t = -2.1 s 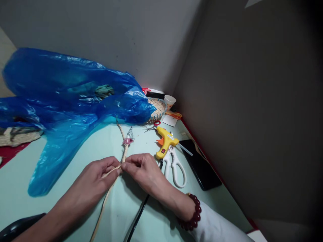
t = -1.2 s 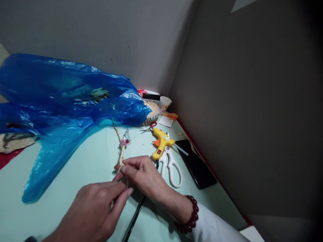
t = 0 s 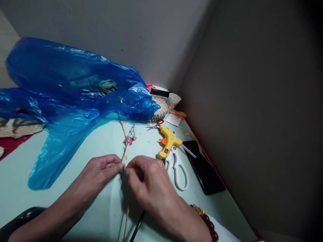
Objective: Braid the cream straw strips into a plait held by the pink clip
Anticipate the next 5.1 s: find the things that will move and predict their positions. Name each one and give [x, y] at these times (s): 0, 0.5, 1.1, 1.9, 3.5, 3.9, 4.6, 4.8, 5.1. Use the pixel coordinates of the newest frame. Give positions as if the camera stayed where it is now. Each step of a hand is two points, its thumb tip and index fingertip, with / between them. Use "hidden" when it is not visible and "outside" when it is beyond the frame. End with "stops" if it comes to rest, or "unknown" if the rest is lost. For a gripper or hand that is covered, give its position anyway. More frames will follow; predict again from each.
left hand: [129, 167]/[121, 174] [128, 169]/[122, 174] [130, 172]/[119, 183] unknown
right hand: [129, 169]/[127, 178] [103, 192]/[110, 198] [126, 167]/[126, 176] [126, 171]/[125, 179] [122, 168]/[121, 176] [126, 168]/[123, 183] [125, 172]/[116, 182] [126, 173]/[117, 181] [128, 175]/[127, 167]

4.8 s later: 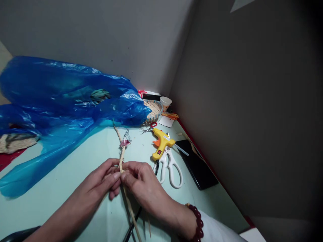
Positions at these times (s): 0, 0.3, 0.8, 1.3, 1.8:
left hand: [125, 169]/[123, 169] [122, 172]/[114, 190] [122, 177]/[112, 189] [123, 180]/[118, 183] [118, 182]/[105, 199]
right hand: [121, 176]/[113, 185] [124, 179]/[122, 171] [114, 204]/[108, 201] [114, 177]/[118, 177] [119, 176]/[117, 190]

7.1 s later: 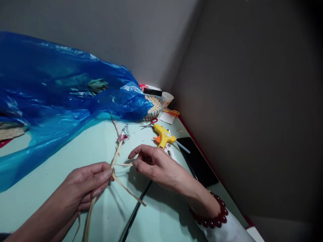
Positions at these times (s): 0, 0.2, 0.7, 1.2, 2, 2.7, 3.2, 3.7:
single cream straw strip: [132, 165] [130, 172] [138, 164] [120, 174] [126, 191] [154, 211] [128, 207] hidden
left hand: [121, 170]/[113, 180] [120, 172]/[111, 181] [123, 173]/[113, 181] [123, 176]/[113, 182] [123, 174]/[112, 184] [120, 180]/[113, 177] [120, 179]/[115, 181] [122, 178]/[116, 179]
right hand: [135, 165]/[131, 165] [127, 167]/[129, 174] [132, 166]/[126, 168] [125, 172]/[120, 179] [119, 183]/[116, 193] [120, 178]/[122, 181] [103, 197]/[117, 186] [115, 174]/[121, 188]

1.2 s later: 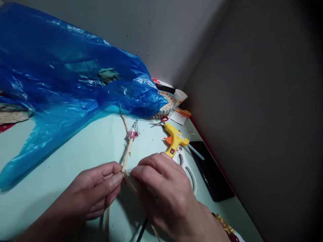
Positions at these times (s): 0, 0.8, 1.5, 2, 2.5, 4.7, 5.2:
cream straw plait: [124, 166] [122, 169] [122, 167] [122, 170] [121, 167] [124, 174] [129, 174]
single cream straw strip: [132, 179] [137, 199] [169, 227] [138, 218] hidden hidden hidden
right hand: [138, 177]/[131, 184] [132, 191]/[127, 201] [135, 186]/[133, 187] [113, 206]/[126, 191] [125, 177]/[130, 193] [128, 186]/[129, 207] [131, 180]/[117, 188]

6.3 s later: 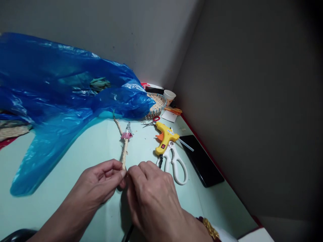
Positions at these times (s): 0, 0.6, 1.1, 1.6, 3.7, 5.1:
left hand: [134, 174]/[124, 175] [130, 171]/[126, 169] [128, 173]/[123, 178] [123, 170]/[116, 159] [123, 172]/[122, 170] [129, 169]/[121, 177]
right hand: [132, 181]/[129, 186] [118, 196]/[110, 204] [123, 174]/[123, 181] [121, 171]/[118, 188] [114, 175]/[120, 180] [127, 178]/[121, 171]

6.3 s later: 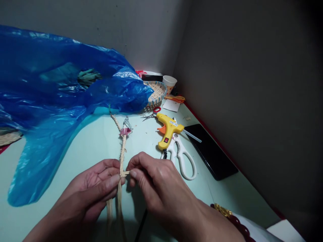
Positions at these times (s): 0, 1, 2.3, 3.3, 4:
cream straw plait: [122, 169] [123, 168] [121, 171] [114, 172] [116, 172]
left hand: [126, 174]/[124, 163] [134, 179]/[124, 170] [128, 179]/[128, 180] unknown
right hand: [133, 172]/[128, 179] [125, 174]/[128, 181] [124, 211]/[118, 215] [113, 181]/[110, 199] [117, 179]/[126, 201]

